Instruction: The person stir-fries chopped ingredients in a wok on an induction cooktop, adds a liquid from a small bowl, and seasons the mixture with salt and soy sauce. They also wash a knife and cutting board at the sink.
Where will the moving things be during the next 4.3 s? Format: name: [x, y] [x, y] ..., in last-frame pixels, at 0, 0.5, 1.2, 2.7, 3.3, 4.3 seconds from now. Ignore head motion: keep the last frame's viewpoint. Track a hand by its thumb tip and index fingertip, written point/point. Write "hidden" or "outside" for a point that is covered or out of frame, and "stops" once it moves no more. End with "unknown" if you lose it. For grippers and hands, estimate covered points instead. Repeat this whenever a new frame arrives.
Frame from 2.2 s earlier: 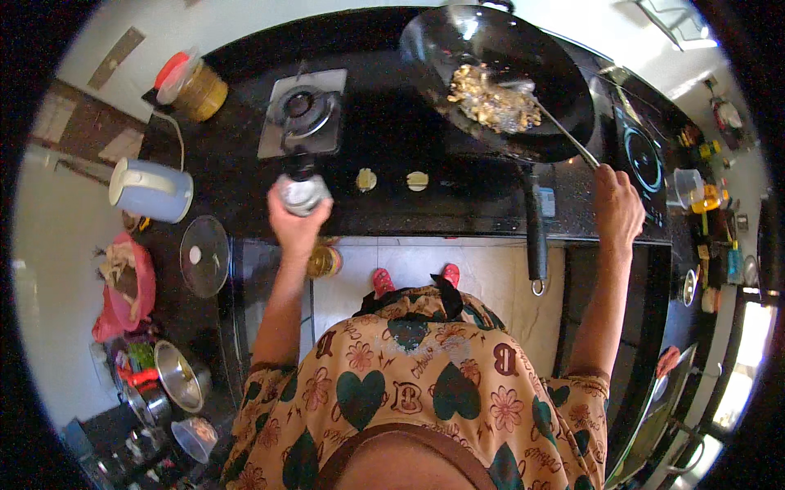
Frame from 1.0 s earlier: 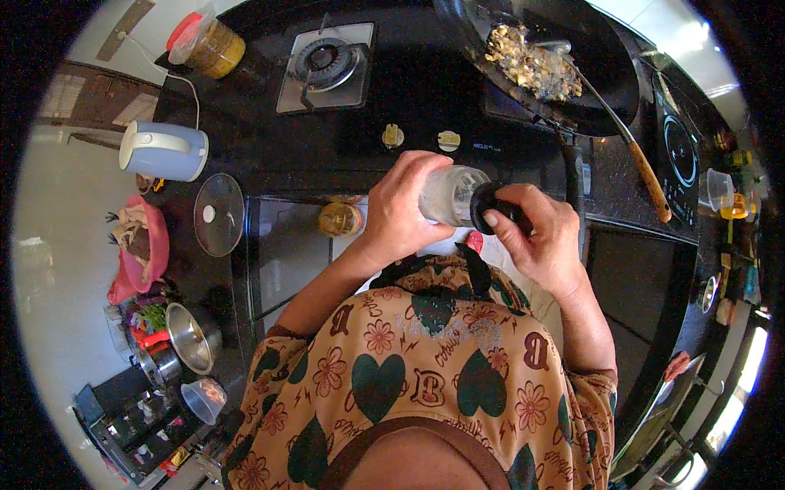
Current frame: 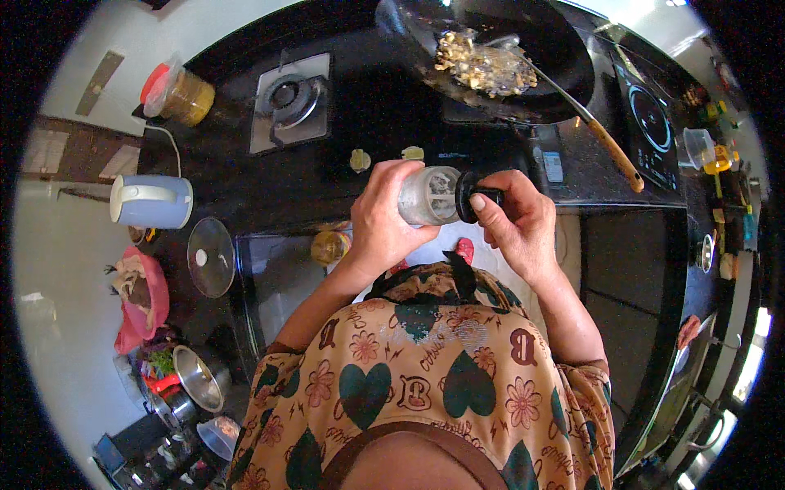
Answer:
glass salt jar: [428, 196] [422, 186] [441, 177] [412, 182] [425, 186] [424, 177]
black jar lid with attached spoon: [470, 197] [466, 190] [515, 170] [454, 180] [470, 179] [483, 176]
left hand: [430, 218]/[417, 166] [434, 205]/[426, 156] [450, 202]/[431, 148] [430, 203]/[399, 149] [434, 204]/[411, 153] [429, 197]/[408, 146]
right hand: [470, 201]/[479, 194] [468, 193]/[483, 182] [521, 165]/[522, 165] [461, 192]/[473, 168] [473, 183]/[483, 174] [484, 181]/[501, 167]

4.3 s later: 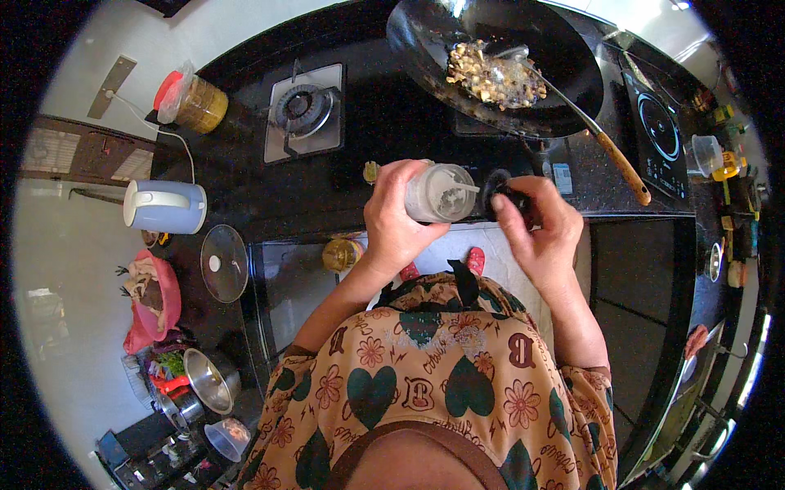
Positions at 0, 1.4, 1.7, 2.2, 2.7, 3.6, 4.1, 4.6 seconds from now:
glass salt jar: [439, 194] [423, 214] [450, 254] [465, 286] [508, 247] [655, 207] [642, 210] [642, 205]
black jar lid with attached spoon: [495, 195] [584, 134] [478, 261] [498, 280] [523, 242] [671, 212] [657, 212] [658, 206]
left hand: [444, 212]/[424, 164] [438, 236]/[414, 193] [455, 278]/[453, 231] [460, 317]/[479, 277] [502, 280]/[515, 236] [508, 214]/[512, 192] [514, 203]/[514, 186] [542, 189]/[544, 175]
right hand: [496, 200]/[513, 187] [592, 132]/[595, 134] [481, 282]/[488, 267] [469, 300]/[495, 259] [476, 273]/[538, 243] [645, 215]/[662, 211] [631, 218]/[646, 215] [704, 204]/[718, 213]

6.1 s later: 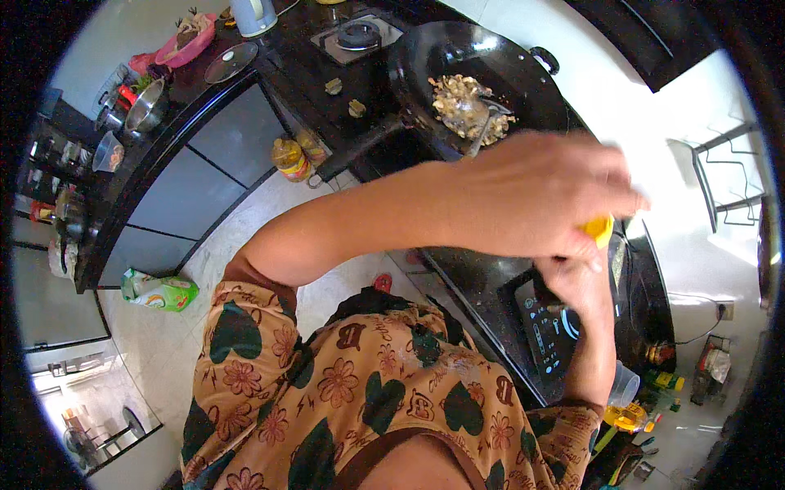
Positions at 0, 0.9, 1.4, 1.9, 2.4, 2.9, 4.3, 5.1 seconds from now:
dark soy sauce bottle with yellow cap: [589, 255] [554, 124] [551, 122] [550, 120] [548, 117] [555, 102] [645, 397] [607, 409]
left hand: [595, 247]/[636, 208] [193, 163]/[181, 155] [199, 156]/[189, 148] [199, 157]/[189, 149] [201, 159]/[190, 151] [205, 156]/[195, 148] [611, 281]/[643, 237] [522, 228]/[539, 215]
right hand: [538, 237]/[545, 219] [540, 113]/[548, 101] [543, 109]/[549, 100] [542, 110]/[549, 99] [540, 109]/[548, 99] [552, 71]/[566, 70] [658, 378]/[665, 380] [634, 405]/[629, 417]

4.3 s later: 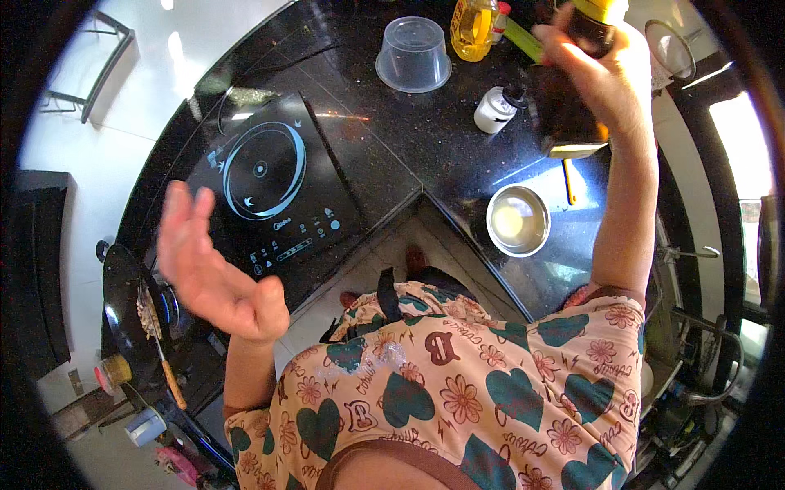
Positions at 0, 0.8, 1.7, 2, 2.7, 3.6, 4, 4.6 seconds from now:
metal spatula with wooden handle: [163, 356] [163, 356] [163, 356] [135, 340] [108, 338] [98, 338] [102, 336] [104, 350]
dark soy sauce bottle with yellow cap: [577, 92] [561, 92] [331, 407] stops
left hand: [274, 281]/[180, 205] [264, 316]/[240, 303] [215, 474]/[203, 478] [212, 475]/[202, 477] [203, 471]/[195, 473] [221, 482]/[215, 485] stops
right hand: [542, 49]/[547, 25] [560, 50]/[576, 56] [170, 437]/[150, 428] [145, 373]/[140, 371] [95, 361]/[93, 355] [78, 360]/[77, 353] [98, 358]/[93, 353] [98, 382]/[94, 370]

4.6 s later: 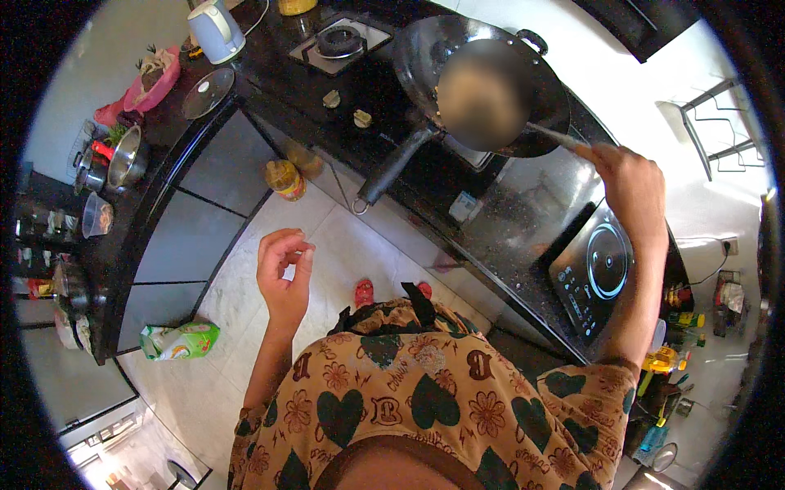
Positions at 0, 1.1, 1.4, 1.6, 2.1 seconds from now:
metal spatula with wooden handle: [569, 142] [565, 131] [564, 145] [589, 167] [563, 114]
right hand: [598, 159]/[599, 152] [590, 153]/[586, 141] [594, 167]/[589, 149] [651, 204]/[645, 188] [594, 142]/[593, 133]

